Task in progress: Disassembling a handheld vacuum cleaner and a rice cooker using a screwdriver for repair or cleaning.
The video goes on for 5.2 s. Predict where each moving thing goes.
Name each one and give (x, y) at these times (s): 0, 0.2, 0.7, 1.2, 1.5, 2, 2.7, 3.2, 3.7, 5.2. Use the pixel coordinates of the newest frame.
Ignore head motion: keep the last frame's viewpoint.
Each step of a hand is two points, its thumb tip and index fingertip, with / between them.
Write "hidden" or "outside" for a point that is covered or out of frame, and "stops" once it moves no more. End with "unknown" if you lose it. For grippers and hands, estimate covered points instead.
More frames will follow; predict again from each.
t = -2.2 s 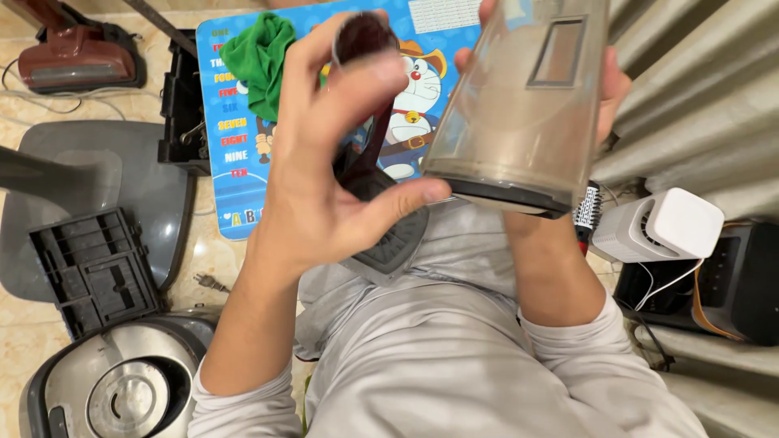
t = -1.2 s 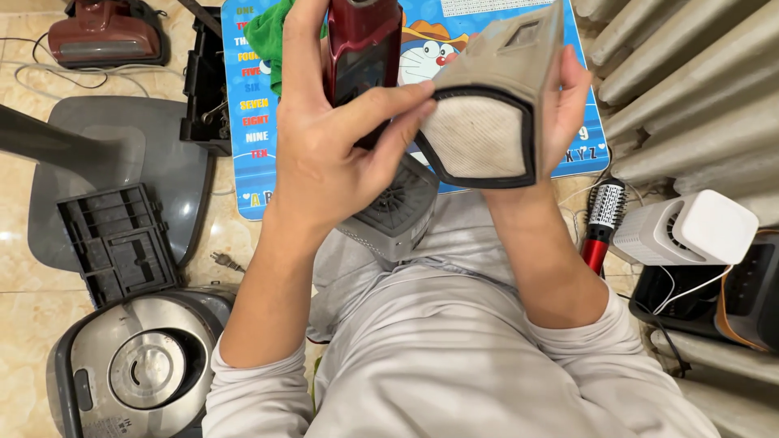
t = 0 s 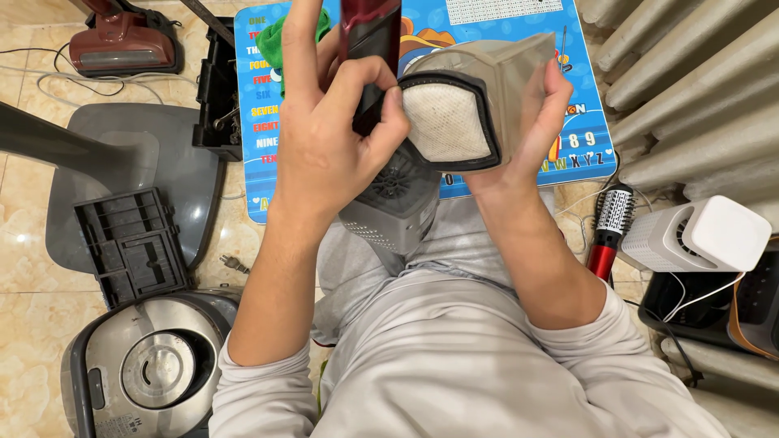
red and grey handheld vacuum body: (383, 164) (396, 175) (372, 169) (371, 142) (382, 145) stops
clear plastic dust cup: (487, 97) (488, 98) (428, 97) (506, 95) (536, 95) (557, 93) (569, 98) (606, 70) (577, 48) (570, 56)
black-rimmed vacuum filter: (444, 122) (429, 134) (426, 243) (426, 243) (442, 250) (444, 252) (423, 58) (412, 86) (418, 82) (416, 97)
left hand: (387, 79)/(386, 88) (380, 90)/(385, 92) (369, 112)/(368, 105) (393, 143)/(392, 139) (426, 260)/(441, 228) (437, 291)/(459, 222) (423, 96)/(404, 2) (397, 89)/(377, 19) (417, 79)/(375, 9) (422, 123)/(403, 40)
right hand: (554, 63)/(495, 54) (556, 63)/(508, 43) (494, 66)/(444, 60) (563, 77)/(533, 67) (601, 75)/(575, 62) (624, 81)/(591, 64) (634, 83)/(608, 78) (605, 90)/(588, 66) (568, 85)/(549, 62) (562, 82)/(545, 66)

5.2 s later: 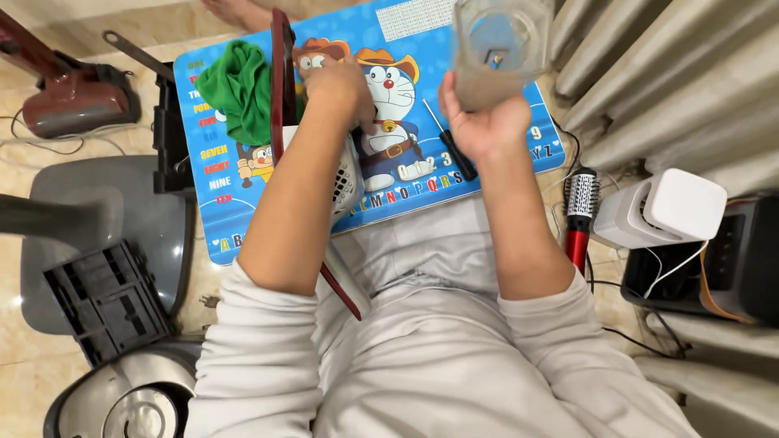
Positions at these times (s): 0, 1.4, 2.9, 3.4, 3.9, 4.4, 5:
red and grey handheld vacuum body: (335, 170) (335, 170) (335, 170) (311, 170) (309, 191) (308, 209) (305, 221)
clear plastic dust cup: (502, 49) (466, 72) (437, 65) (437, 81) (400, 85) (353, 106) (346, 113)
black-rimmed vacuum filter: (363, 112) (477, 36) (415, 61) (400, 90) (356, 129) (324, 159) (320, 164)
left hand: (375, 135)/(344, 58) (462, 105)/outside (302, 65)/(240, 35) (303, 122)/(258, 90) (304, 165)/(276, 106) (297, 183)/(277, 111) (287, 199)/(271, 114)
right hand: (500, 75)/(481, 62) (479, 74)/(449, 54) (479, 61)/(439, 62) (470, 40)/(431, 50) (438, 39)/(400, 32) (364, 98)/(415, 3) (349, 106)/(396, 4)

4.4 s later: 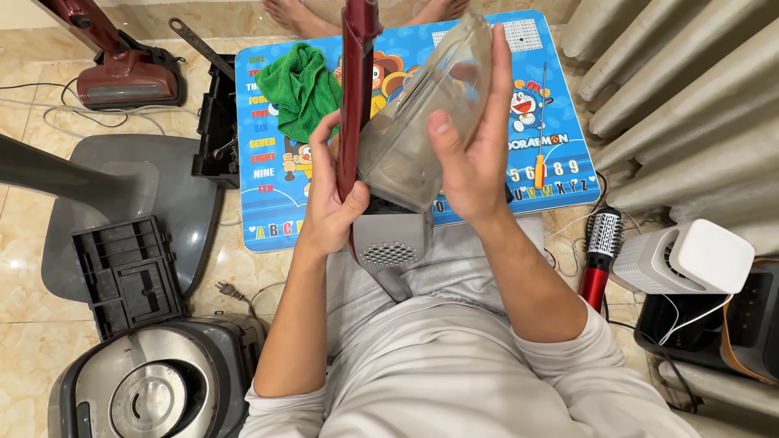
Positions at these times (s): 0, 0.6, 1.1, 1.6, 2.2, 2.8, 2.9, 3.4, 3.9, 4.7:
red and grey handheld vacuum body: (375, 209) (374, 219) (365, 225) (369, 224) (374, 224) (374, 230) stops
clear plastic dust cup: (424, 119) (418, 125) (413, 126) (420, 126) (437, 126) (414, 134) (416, 135) (414, 136) (421, 132) (424, 134)
left hand: (361, 183)/(344, 113) (354, 197)/(340, 115) (327, 195)/(338, 118) (359, 191)/(341, 122) (358, 191)/(345, 122) (365, 197)/(356, 124) (366, 198)/(359, 125) (364, 200)/(357, 125) (359, 196)/(350, 125) (359, 203)/(351, 127)
right hand: (440, 114)/(499, 35) (425, 119)/(484, 34) (423, 120)/(486, 33) (433, 123)/(489, 37) (439, 138)/(522, 48) (397, 153)/(445, 41) (393, 155)/(438, 43) (392, 158)/(435, 47) (410, 148)/(475, 41) (410, 167)/(484, 53)

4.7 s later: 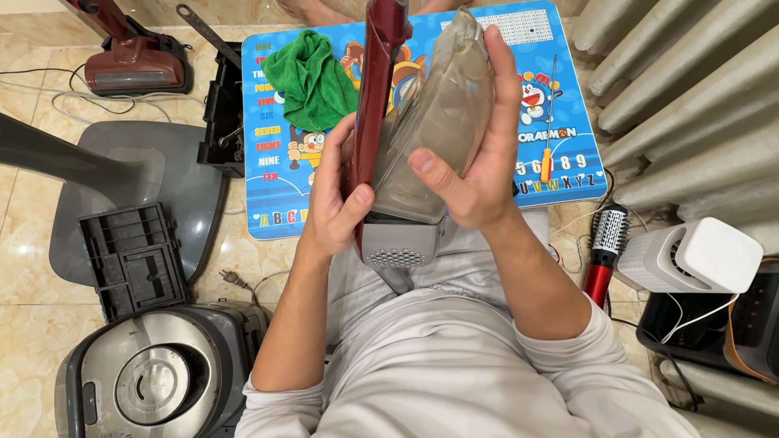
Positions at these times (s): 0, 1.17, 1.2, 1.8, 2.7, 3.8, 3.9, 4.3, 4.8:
red and grey handheld vacuum body: (381, 223) (386, 222) (384, 222) (362, 224) (370, 227) (375, 227) (376, 227) stops
clear plastic dust cup: (432, 122) (426, 124) (422, 124) (380, 122) (396, 128) (409, 134) (406, 138) (409, 147) (415, 142)
left hand: (365, 191)/(359, 115) (383, 208)/(357, 115) (381, 205)/(356, 114) (325, 192)/(344, 135) (339, 219)/(353, 118) (363, 203)/(363, 120) (364, 207)/(362, 121) (369, 206)/(368, 124) (374, 210)/(367, 124)
right hand: (417, 155)/(496, 40) (421, 173)/(469, 30) (427, 175)/(466, 29) (362, 183)/(395, 58) (383, 187)/(413, 60) (372, 172)/(431, 66) (368, 175)/(429, 66) (371, 169)/(422, 68) (391, 160)/(452, 58)

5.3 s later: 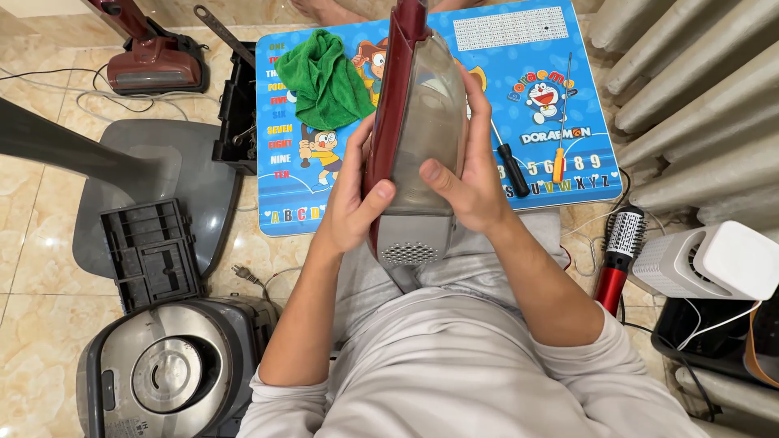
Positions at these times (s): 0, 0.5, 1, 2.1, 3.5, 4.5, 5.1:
red and grey handheld vacuum body: (396, 207) (342, 219) (328, 238) (683, 137) (298, 168) (176, 160) (186, 181)
clear plastic dust cup: (428, 128) (309, 171) (286, 202) (778, 64) (215, 54) hidden hidden
left hand: (387, 184)/(381, 115) (317, 225)/(291, 146) (319, 235)/(274, 147) (303, 195)/(294, 168) (390, 232)/(362, 197) (228, 217)/(165, 198) (234, 218)/(176, 212)
right hand: (427, 167)/(460, 69) (398, 304)/(384, 244) (347, 291)/(349, 256) (632, 249)/(583, 225) (395, 268)/(384, 265) (540, 237)/(529, 185) (542, 232)/(538, 186)

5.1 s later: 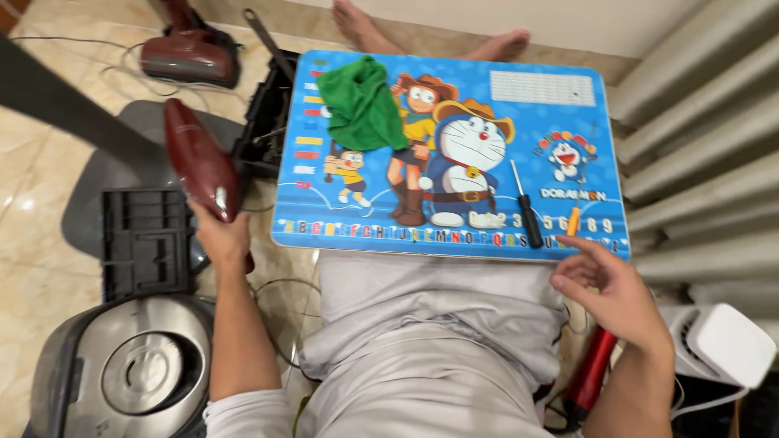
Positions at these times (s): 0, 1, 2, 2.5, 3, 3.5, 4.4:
green cloth: (362, 105) (362, 105) (362, 105) (362, 105) (354, 123) (609, 100) (487, 185)
black-handled screwdriver: (526, 208) (528, 201) (291, 188) (317, 207) (256, 188) (254, 187) (234, 191)
orange-handled screwdriver: (577, 202) (577, 202) (578, 194) (366, 229) (288, 196) (289, 200) (272, 209)
left hand: (243, 215)/(186, 200) (257, 229)/(201, 227) (277, 168)/(300, 190) (351, 199)/(336, 223) (283, 179)/(276, 194) (284, 179)/(277, 199) (260, 178)/(252, 193)
right hand: (556, 284)/(557, 238) (515, 216)/(531, 195) (569, 197)/(586, 182) (356, 228)/(361, 200) (311, 127)/(310, 101) (598, 98)/(598, 68) (473, 185)/(474, 160)

